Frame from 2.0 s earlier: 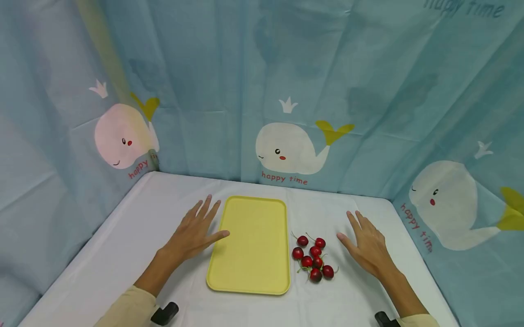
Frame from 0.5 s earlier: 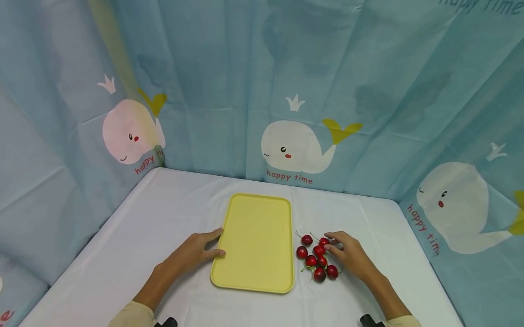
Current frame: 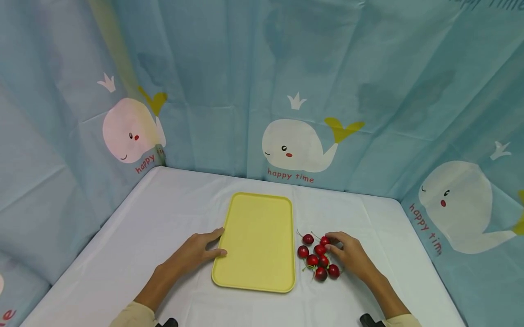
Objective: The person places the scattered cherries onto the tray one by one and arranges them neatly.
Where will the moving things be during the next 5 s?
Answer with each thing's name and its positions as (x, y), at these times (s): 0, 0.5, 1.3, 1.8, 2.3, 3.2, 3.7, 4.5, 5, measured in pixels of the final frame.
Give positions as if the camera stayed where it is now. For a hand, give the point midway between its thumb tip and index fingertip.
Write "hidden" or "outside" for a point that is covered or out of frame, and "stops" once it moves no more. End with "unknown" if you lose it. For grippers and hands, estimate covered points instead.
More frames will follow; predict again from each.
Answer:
red cherry: (325, 241) (317, 237) (323, 233) (317, 235) (303, 241) (277, 254) (263, 260) (246, 269) (243, 272)
right hand: (322, 244) (319, 237) (317, 236) (308, 236) (294, 243) (268, 257) (254, 262) (236, 274) (232, 277)

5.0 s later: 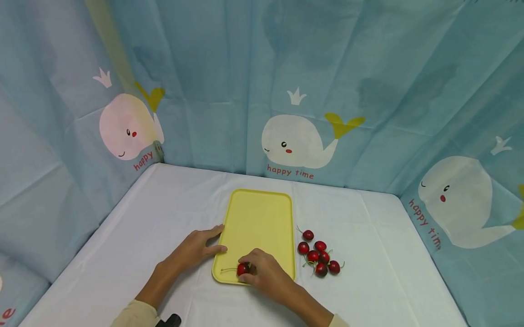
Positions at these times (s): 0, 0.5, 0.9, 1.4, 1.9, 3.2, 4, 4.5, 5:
red cherry: (308, 235) (308, 235) (308, 235) (308, 235) hidden (308, 235) (308, 234) (296, 231) (281, 235)
right hand: (232, 274) (233, 272) (242, 267) (264, 254) (283, 246) (303, 237) (300, 235) (288, 233) (273, 238)

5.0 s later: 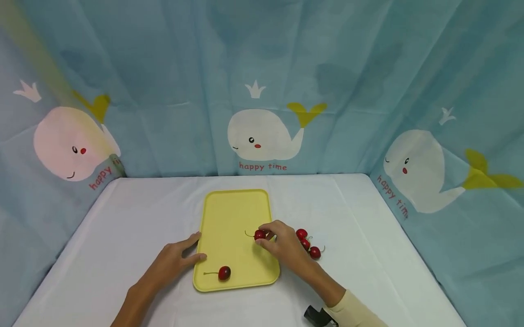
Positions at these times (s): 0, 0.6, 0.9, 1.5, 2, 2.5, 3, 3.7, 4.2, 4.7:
red cherry: (260, 235) (243, 247) (239, 250) (231, 255) (228, 256) stops
right hand: (252, 239) (235, 251) (230, 254) (221, 260) (219, 260) (219, 261) (228, 255) (254, 246) (271, 245) (286, 245)

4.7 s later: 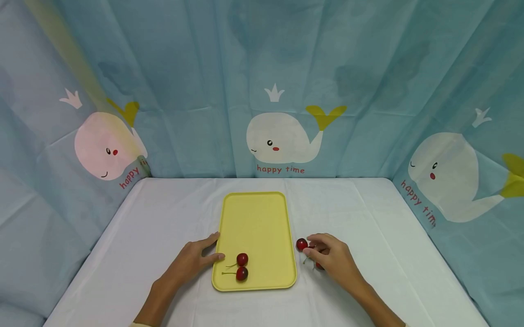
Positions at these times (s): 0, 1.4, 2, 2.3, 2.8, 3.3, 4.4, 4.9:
red cherry: (333, 259) (333, 259) (333, 258) (336, 252) (338, 246) (332, 243) (293, 245) (280, 243)
right hand: (300, 248) (326, 261) (326, 263) (328, 255) (329, 248) (323, 244) (286, 248) (272, 247)

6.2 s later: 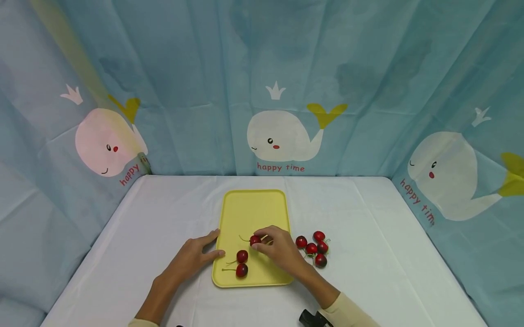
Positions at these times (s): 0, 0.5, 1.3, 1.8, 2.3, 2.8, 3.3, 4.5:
red cherry: (255, 241) (249, 241) (245, 241) stops
right hand: (247, 243) (240, 244) (236, 244) (238, 243) (245, 241) (259, 239) (273, 237) (304, 232)

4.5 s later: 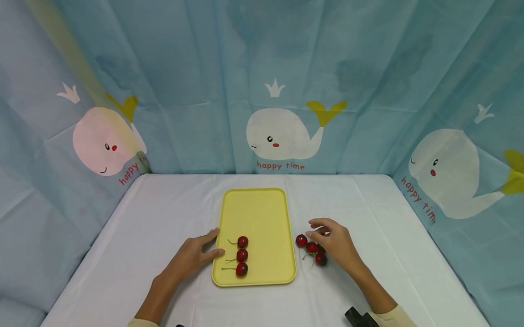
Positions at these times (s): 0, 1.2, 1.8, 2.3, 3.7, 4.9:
red cherry: hidden (325, 229) (323, 221) (312, 225) (277, 228) (253, 229)
right hand: (304, 231) (318, 229) (315, 221) (306, 225) (270, 229) (246, 229)

